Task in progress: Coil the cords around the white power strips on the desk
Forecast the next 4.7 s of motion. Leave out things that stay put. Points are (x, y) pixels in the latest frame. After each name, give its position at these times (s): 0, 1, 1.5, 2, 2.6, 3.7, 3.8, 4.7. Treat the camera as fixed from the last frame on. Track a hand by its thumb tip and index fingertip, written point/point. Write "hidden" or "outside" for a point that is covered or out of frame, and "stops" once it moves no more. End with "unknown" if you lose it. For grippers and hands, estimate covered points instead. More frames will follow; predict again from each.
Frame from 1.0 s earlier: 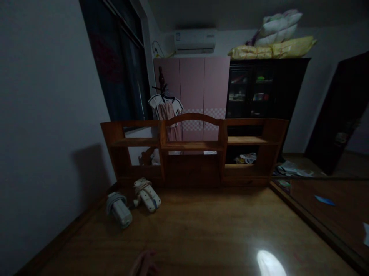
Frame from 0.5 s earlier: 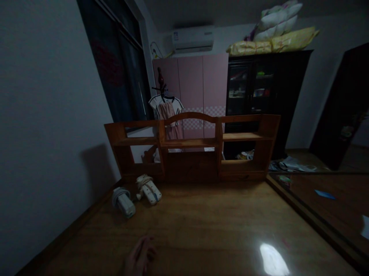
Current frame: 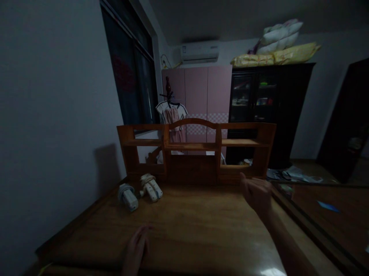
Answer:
white power strip with cream cord: (152, 189) (166, 179) (173, 174) (208, 197) (208, 200) stops
right hand: (238, 182)/(242, 188) (214, 208)/(212, 198) (219, 194)/(221, 205) (209, 204)/(211, 186) (214, 192)/(213, 190) (217, 194)/(215, 200) (216, 194)/(214, 199) (206, 205)/(206, 194)

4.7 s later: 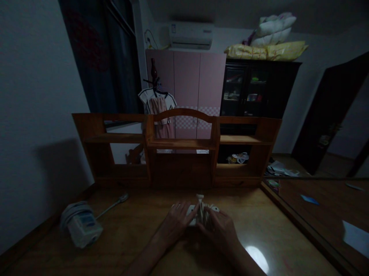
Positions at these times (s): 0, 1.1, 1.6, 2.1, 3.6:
white power strip with cream cord: (200, 214) (201, 212) (174, 191) (173, 197) (205, 221)
left hand: (185, 217)/(199, 204) (182, 223)/(192, 202) (176, 197)/(171, 195) (175, 196)/(175, 197) (193, 232)/(202, 209)
right hand: (203, 224)/(203, 208) (229, 200)/(225, 202) unknown

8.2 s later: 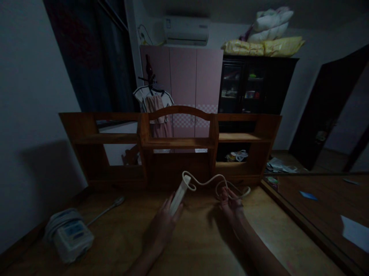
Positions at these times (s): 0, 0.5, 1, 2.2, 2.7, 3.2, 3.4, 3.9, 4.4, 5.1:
white power strip with cream cord: (179, 196) (178, 194) (187, 199) (164, 193) (174, 200) (155, 207) (153, 209) (156, 208) (156, 209) (160, 207)
left hand: (180, 205)/(176, 194) (177, 203)/(172, 191) (181, 212)/(176, 194) (169, 199)/(163, 194) (172, 198)/(181, 197) unknown

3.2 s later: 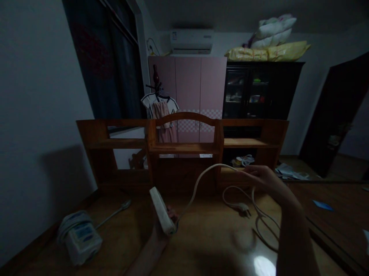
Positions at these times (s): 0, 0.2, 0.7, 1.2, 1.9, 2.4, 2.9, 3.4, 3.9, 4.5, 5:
white power strip with cream cord: (163, 212) (160, 214) (163, 213) (162, 214) (166, 212) (186, 234) (191, 244) (185, 247) (183, 243) (165, 212) (174, 219)
right hand: (242, 174)/(243, 179) (248, 178)/(256, 188) (244, 172)/(247, 177) (237, 165)/(238, 170) (200, 217)/(199, 213) (212, 206)/(211, 201) (200, 205)/(203, 198) (195, 205)/(197, 201) (193, 197)/(200, 203) (186, 194)/(192, 194) (180, 205)/(185, 204)

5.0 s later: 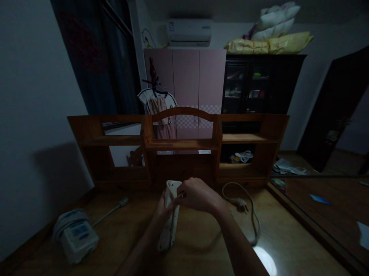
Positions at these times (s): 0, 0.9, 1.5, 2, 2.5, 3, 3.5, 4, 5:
white power strip with cream cord: (170, 216) (193, 218) (190, 214) (182, 238) (173, 227) (171, 216) (180, 220) (189, 229) (197, 225)
right hand: (176, 202)/(182, 201) (189, 216)/(190, 200) (181, 203)/(184, 193) (186, 204)/(189, 205) (204, 214)/(202, 214) (198, 224)/(197, 224) (199, 229)/(195, 229) (207, 239)/(214, 231) (208, 211)/(213, 224)

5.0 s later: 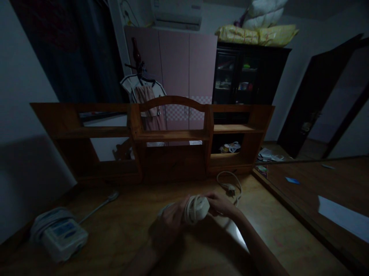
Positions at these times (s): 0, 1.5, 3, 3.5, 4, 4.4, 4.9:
white power strip with cream cord: (190, 210) (181, 210) (193, 213) (163, 194) (170, 189) (187, 201) (184, 205)
left hand: (187, 218)/(189, 197) (182, 219)/(187, 198) (186, 218)/(192, 201) (170, 190)/(158, 181) (176, 192)/(162, 179) (183, 207)/(190, 189) (182, 209)/(195, 196)
right hand: (200, 197)/(206, 208) (192, 212)/(194, 213) (203, 197)/(209, 206) (194, 202)/(198, 205) (188, 212)/(193, 215) (189, 215)/(195, 219) (194, 215)/(203, 204)

